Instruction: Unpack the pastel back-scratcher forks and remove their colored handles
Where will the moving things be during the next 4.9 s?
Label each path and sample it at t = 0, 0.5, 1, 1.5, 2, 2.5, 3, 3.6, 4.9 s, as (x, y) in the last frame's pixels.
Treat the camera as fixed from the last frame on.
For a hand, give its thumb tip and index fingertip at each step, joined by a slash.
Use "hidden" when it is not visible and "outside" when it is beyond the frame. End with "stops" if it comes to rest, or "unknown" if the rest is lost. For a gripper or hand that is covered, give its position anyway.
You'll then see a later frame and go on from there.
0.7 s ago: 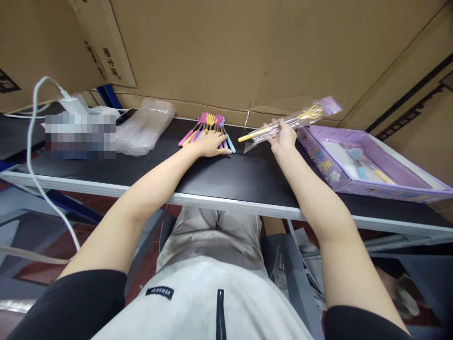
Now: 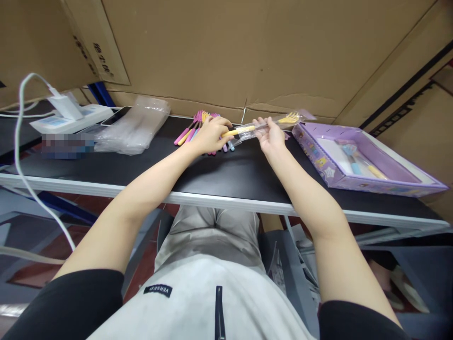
yellow back scratcher: (260, 127) (255, 126) (199, 89) (205, 116) (209, 117) (210, 120) (209, 121) (209, 134) hidden
clear plastic sleeve: (268, 127) (268, 130) (278, 119) (272, 125) (271, 127) (271, 128) (268, 126) (260, 130) (226, 174)
purple label card: (306, 115) hidden hidden hidden hidden hidden hidden hidden (231, 126)
left hand: (231, 138)/(228, 142) (225, 130)/(224, 133) (198, 94)/(196, 99) (212, 108)/(206, 116) (215, 108)/(209, 116) (216, 128)/(213, 128) (212, 147)/(209, 145) (217, 128)/(214, 130) (226, 128)/(224, 133)
right hand: (274, 106)/(266, 117) (303, 119)/(294, 112) (328, 127)/(323, 116) (323, 122)/(315, 113) (322, 122)/(312, 115) (322, 120)/(312, 117) (318, 118)/(309, 113) (302, 113)/(290, 108) (231, 125)/(232, 125)

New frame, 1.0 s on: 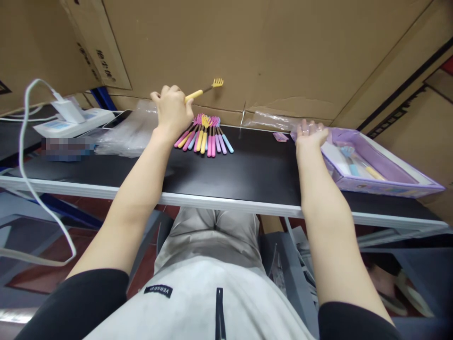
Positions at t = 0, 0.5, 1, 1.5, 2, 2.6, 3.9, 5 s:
yellow back scratcher: (198, 93) (205, 119) (208, 120) (209, 122) (208, 124) (208, 137) hidden hidden
clear plastic sleeve: (276, 122) (271, 127) (270, 129) (269, 130) (266, 129) (258, 132) (225, 176) (207, 173)
left hand: (198, 98)/(196, 102) (212, 111)/(205, 119) (214, 111)/(208, 119) (215, 131)/(212, 130) (212, 149)/(209, 147) (217, 131)/(213, 133) (225, 130)/(223, 135) unknown
right hand: (325, 129)/(321, 118) (321, 124)/(312, 116) (320, 124)/(310, 118) (319, 122)/(310, 119) (315, 121)/(306, 116) (299, 115)/(288, 111) (230, 127)/(231, 128) (237, 127)/(240, 126)

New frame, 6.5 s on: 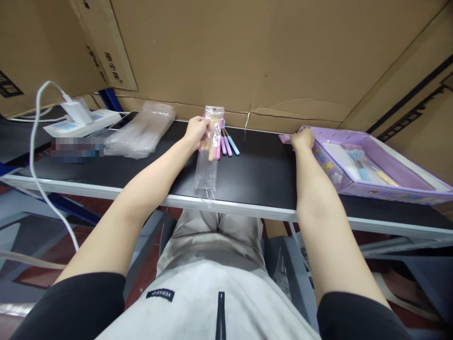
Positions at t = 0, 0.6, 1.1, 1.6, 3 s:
clear plastic sleeve: (210, 155) (212, 159) (226, 154) (228, 145) (143, 128)
left hand: (209, 123)/(208, 124) (220, 123)/(219, 126) (241, 149)/(237, 122) (234, 144)/(240, 125) (185, 127)/(156, 114)
right hand: (295, 137)/(295, 133) (238, 145)/(230, 119) (249, 134)/(248, 114) (253, 130)/(247, 113) (249, 147)/(244, 131)

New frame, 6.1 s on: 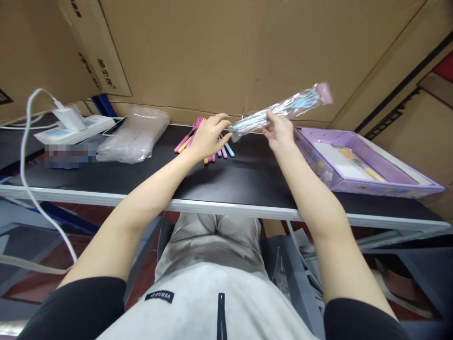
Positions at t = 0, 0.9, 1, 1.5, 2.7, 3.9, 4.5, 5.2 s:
blue back scratcher: (276, 112) (253, 128) (248, 128) (247, 127) (207, 125) (212, 145) stops
clear plastic sleeve: (282, 111) (260, 129) (258, 127) (257, 127) (270, 125) (238, 179) (236, 178) (200, 178)
pink label card: (324, 93) (300, 122) (299, 122) (298, 123) (302, 122) (237, 130) (230, 130) (230, 134)
left hand: (227, 134)/(231, 128) (215, 133)/(219, 129) (213, 131)/(218, 125) (214, 131)/(219, 125) (206, 128)/(203, 125) unknown
right hand: (265, 103)/(272, 110) (264, 110)/(265, 121) (272, 108)/(270, 119) (277, 105)/(270, 116) (310, 112)/(294, 114) (223, 136)/(230, 139) (230, 133)/(231, 129) (230, 131)/(240, 134)

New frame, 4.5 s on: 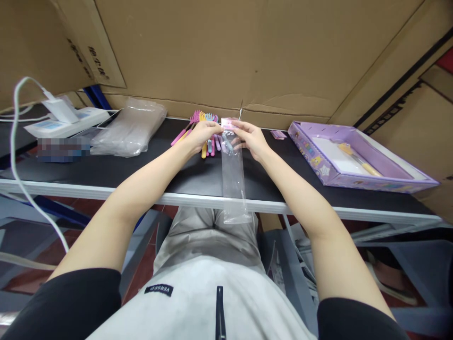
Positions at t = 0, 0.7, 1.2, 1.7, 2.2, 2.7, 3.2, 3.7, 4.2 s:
clear plastic sleeve: (234, 173) (197, 172) (201, 155) (196, 149) (197, 150) (196, 148) (196, 150) (213, 131) (206, 101)
pink label card: (228, 124) (227, 128) (264, 107) (280, 129) (276, 133) stops
left hand: (224, 131)/(221, 132) (222, 129)/(218, 130) (200, 119)/(198, 119) (196, 120)/(195, 118) (196, 120)/(195, 118) (195, 118)/(195, 117) (199, 117)/(200, 118) (226, 130)/(219, 114) (212, 121)/(207, 99)
right hand: (228, 127)/(230, 124) (228, 126)/(238, 129) (266, 107)/(267, 110) (286, 129)/(285, 125) (272, 137)/(287, 131) (270, 137)/(283, 130) (219, 126)/(216, 108) (231, 114)/(227, 103) (242, 130)/(245, 114)

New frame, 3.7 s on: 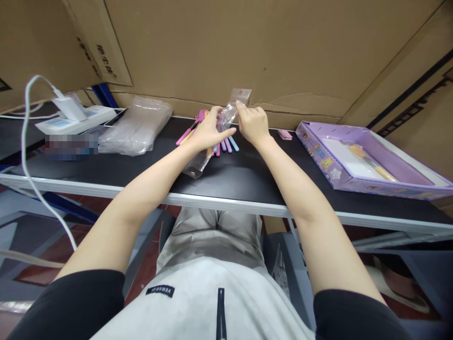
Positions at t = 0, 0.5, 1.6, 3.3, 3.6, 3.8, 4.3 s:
clear plastic sleeve: (219, 130) (213, 99) (144, 123) (135, 125) stops
left hand: (233, 130)/(225, 113) (218, 120)/(214, 98) (159, 106)/(131, 99) (179, 137)/(179, 124) (173, 137)/(175, 128) (168, 130)/(167, 122) (169, 127)/(162, 118)
right hand: (238, 113)/(233, 102) (248, 130)/(252, 113) (250, 135)/(250, 132) unknown

